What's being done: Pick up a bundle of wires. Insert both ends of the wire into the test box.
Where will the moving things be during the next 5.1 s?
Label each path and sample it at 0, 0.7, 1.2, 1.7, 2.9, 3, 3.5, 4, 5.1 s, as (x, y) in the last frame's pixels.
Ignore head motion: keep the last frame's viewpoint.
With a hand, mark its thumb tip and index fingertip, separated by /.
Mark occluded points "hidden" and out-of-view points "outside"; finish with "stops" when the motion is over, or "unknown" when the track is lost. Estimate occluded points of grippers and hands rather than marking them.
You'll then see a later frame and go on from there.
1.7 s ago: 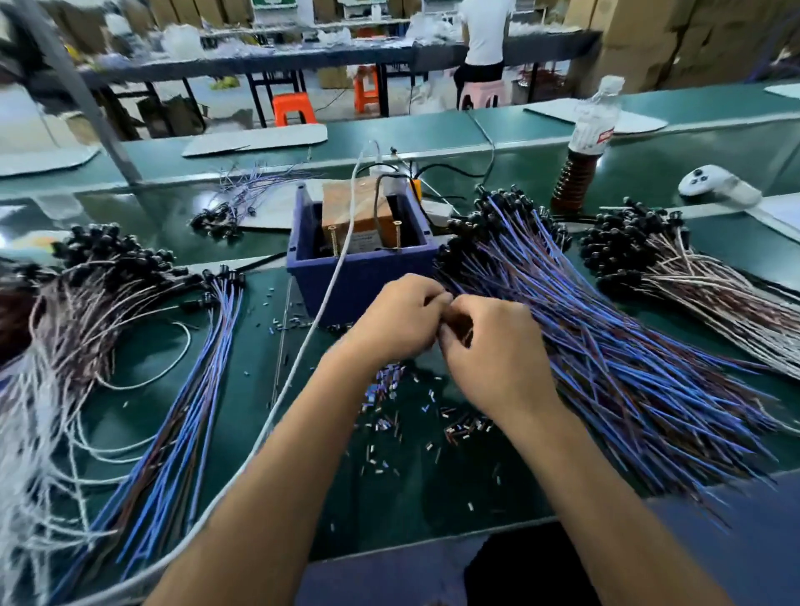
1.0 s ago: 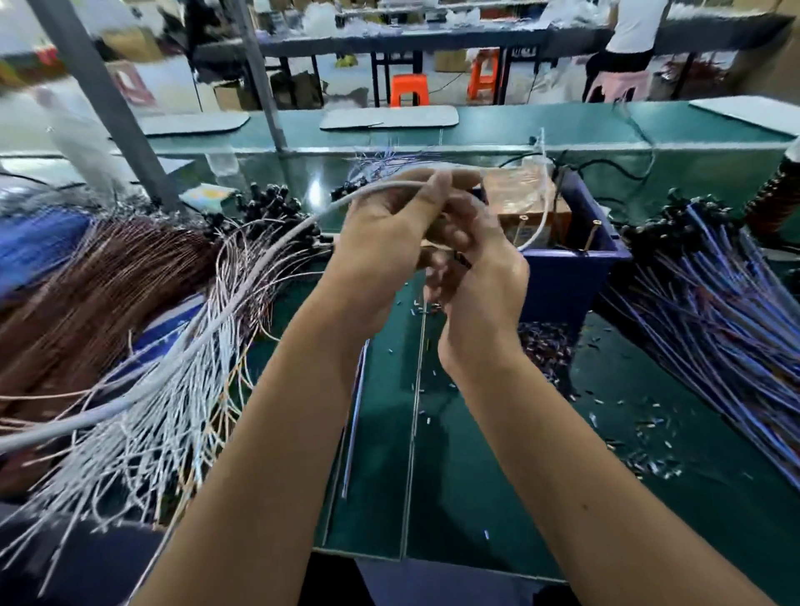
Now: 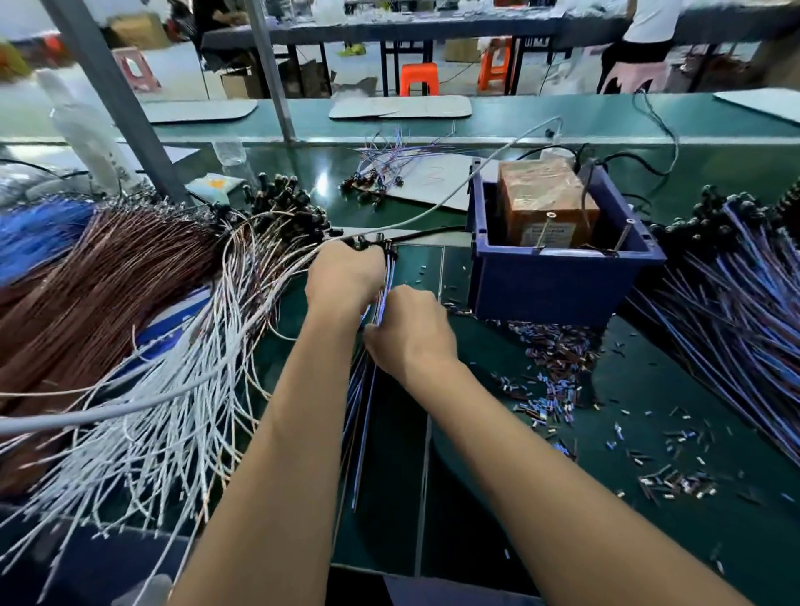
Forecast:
blue and brown wire with indicator lamp: hidden (495, 350) (494, 288) (498, 256) (507, 301) (498, 299) (522, 314) (523, 315) (472, 296)
left hand: (377, 255)/(374, 273) (446, 277)/(445, 276) (441, 229)/(451, 236) (421, 123)/(462, 151) (544, 293)/(542, 312) (539, 288)/(538, 307) (564, 314)/(558, 329) (565, 309)/(558, 328) (500, 252)/(503, 242)
right hand: (380, 326)/(383, 329) (467, 303)/(470, 307) (486, 296)/(479, 322) (599, 307)/(592, 331) (656, 294)/(641, 321) (634, 296)/(619, 311) (598, 307)/(598, 317) (639, 291)/(633, 301) (639, 266)/(634, 272)

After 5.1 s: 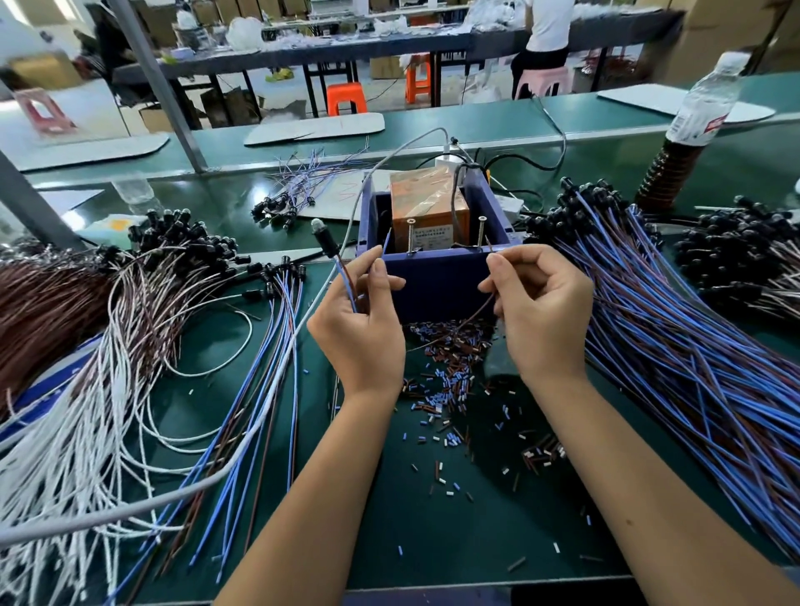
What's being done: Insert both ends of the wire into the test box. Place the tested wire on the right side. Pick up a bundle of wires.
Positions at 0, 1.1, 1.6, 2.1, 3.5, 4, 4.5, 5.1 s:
blue and brown wire with indicator lamp: (354, 306) (365, 309) (594, 202) (733, 183) hidden hidden hidden hidden
blue and brown wire with indicator lamp: hidden hidden hidden hidden hidden (305, 325) (350, 292) (363, 345)
left hand: (372, 261)/(375, 250) (386, 272)/(398, 263) (646, 189)/(661, 201) (654, 113)/(726, 106) (255, 315)/(266, 332) (295, 303)/(273, 307) (297, 249)/(308, 250) (326, 295)/(342, 306)
right hand: (498, 257)/(495, 263) (517, 251)/(505, 252) (761, 264)/outside outside (269, 340)/(287, 344) (302, 325)/(303, 336) (395, 308)/(396, 323) (454, 323)/(460, 330)

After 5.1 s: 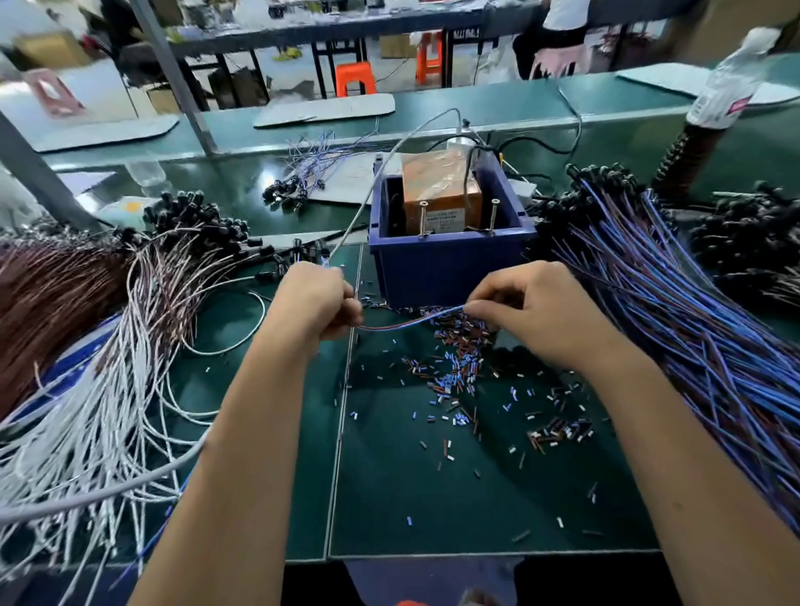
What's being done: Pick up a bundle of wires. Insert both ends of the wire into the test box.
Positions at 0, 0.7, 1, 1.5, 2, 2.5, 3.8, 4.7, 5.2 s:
blue and brown wire with indicator lamp: (375, 327) (468, 283) (468, 283) (443, 287) (408, 285) (443, 294) (384, 288) (380, 291) (639, 227)
left hand: (339, 278)/(354, 289) (467, 264)/(454, 283) (468, 273)/(453, 294) (458, 272)/(449, 297) (428, 257)/(433, 285) (463, 268)/(464, 292) (392, 263)/(407, 285) (388, 264)/(411, 262) (659, 211)/(669, 231)
right hand: (465, 307)/(471, 314) (469, 296)/(471, 283) (487, 285)/(489, 290) (510, 264)/(510, 285) (549, 243)/(545, 267) (497, 267)/(488, 263) (523, 241)/(510, 238) (523, 236)/(513, 228) (774, 231)/(767, 216)

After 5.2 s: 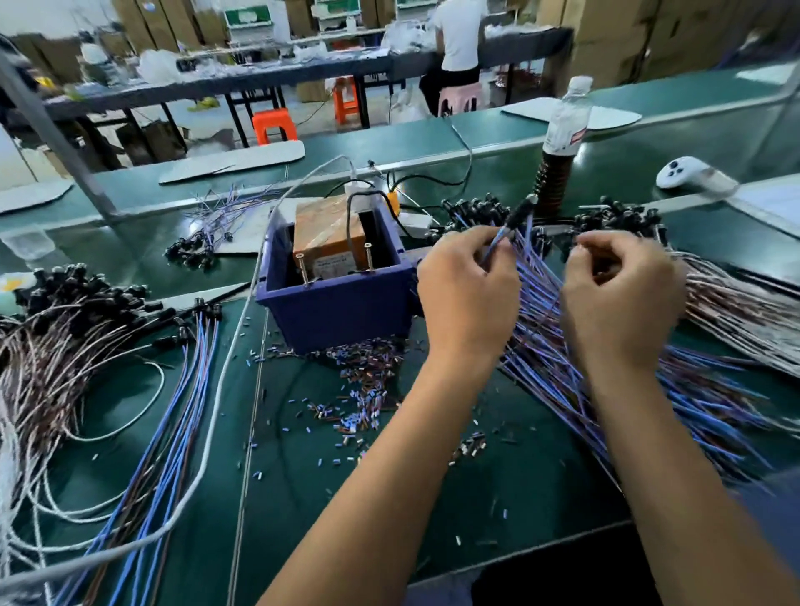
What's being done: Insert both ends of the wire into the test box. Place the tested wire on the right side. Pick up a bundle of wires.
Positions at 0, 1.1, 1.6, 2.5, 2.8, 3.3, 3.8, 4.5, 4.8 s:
blue and brown wire with indicator lamp: (490, 254) (552, 296) hidden hidden hidden hidden hidden hidden hidden
blue and brown wire with indicator lamp: hidden hidden hidden (226, 429) (271, 420) (199, 401) (258, 376) (299, 337) (352, 346)
left hand: (497, 240)/(509, 255) (494, 263)/(513, 274) (334, 429)/(334, 452) (174, 357)/(186, 367) (240, 336)/(223, 369) (202, 319)/(200, 320) (246, 316)/(257, 322) (272, 242)/(308, 285) (377, 328)/(375, 319)
right hand: (587, 246)/(584, 233) (575, 304)/(582, 311) (345, 380)/(359, 390) (207, 370)/(230, 380) (221, 379)/(224, 384) (193, 358)/(212, 356) (251, 360)/(231, 374) (362, 319)/(366, 337) (367, 326)/(367, 340)

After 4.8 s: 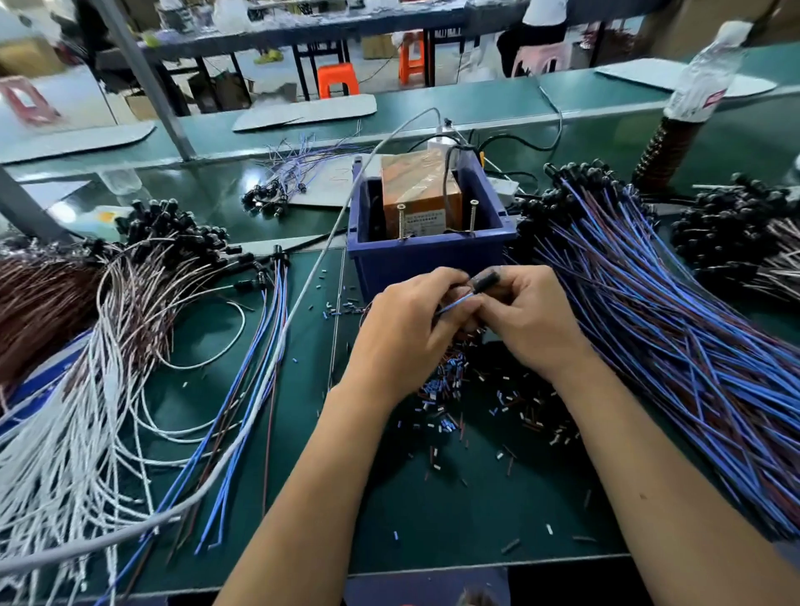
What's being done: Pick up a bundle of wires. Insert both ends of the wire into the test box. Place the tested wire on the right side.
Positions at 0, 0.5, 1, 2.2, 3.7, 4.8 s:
blue and brown wire with indicator lamp: (444, 310) (417, 315) (395, 303) (383, 324) (654, 199) hidden
left hand: (474, 294)/(469, 284) (434, 296)/(431, 307) (420, 279)/(424, 298) (381, 263)/(399, 253) (656, 169)/(692, 175) (628, 251)/(602, 287)
right hand: (458, 291)/(459, 306) (476, 276)/(470, 292) (446, 284)/(445, 278) (507, 238)/(496, 223) (714, 193)/(741, 144) (596, 306)/(605, 308)

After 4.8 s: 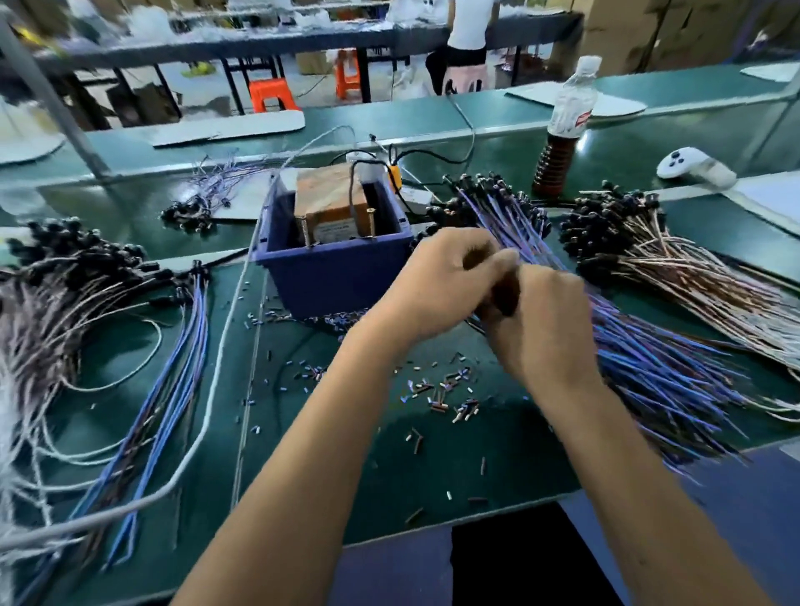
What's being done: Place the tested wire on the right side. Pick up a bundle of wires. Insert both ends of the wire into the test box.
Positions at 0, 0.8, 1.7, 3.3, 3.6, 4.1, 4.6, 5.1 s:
blue and brown wire with indicator lamp: hidden hidden (257, 409) (282, 292) (338, 270) (317, 288) (315, 309) (295, 290)
left hand: (502, 248)/(486, 281) (141, 312)/(164, 316) (215, 317)/(205, 311) (270, 186)/(291, 207) (337, 239)/(329, 265) (325, 282)/(310, 309) (336, 305)/(336, 316) (312, 287)/(325, 300)
right hand: (485, 297)/(492, 299) (219, 348)/(219, 349) (234, 363)/(252, 378) (345, 270)/(343, 289) (358, 277)/(356, 288) (373, 278)/(378, 292) (369, 278)/(376, 304) (373, 280)/(373, 281)

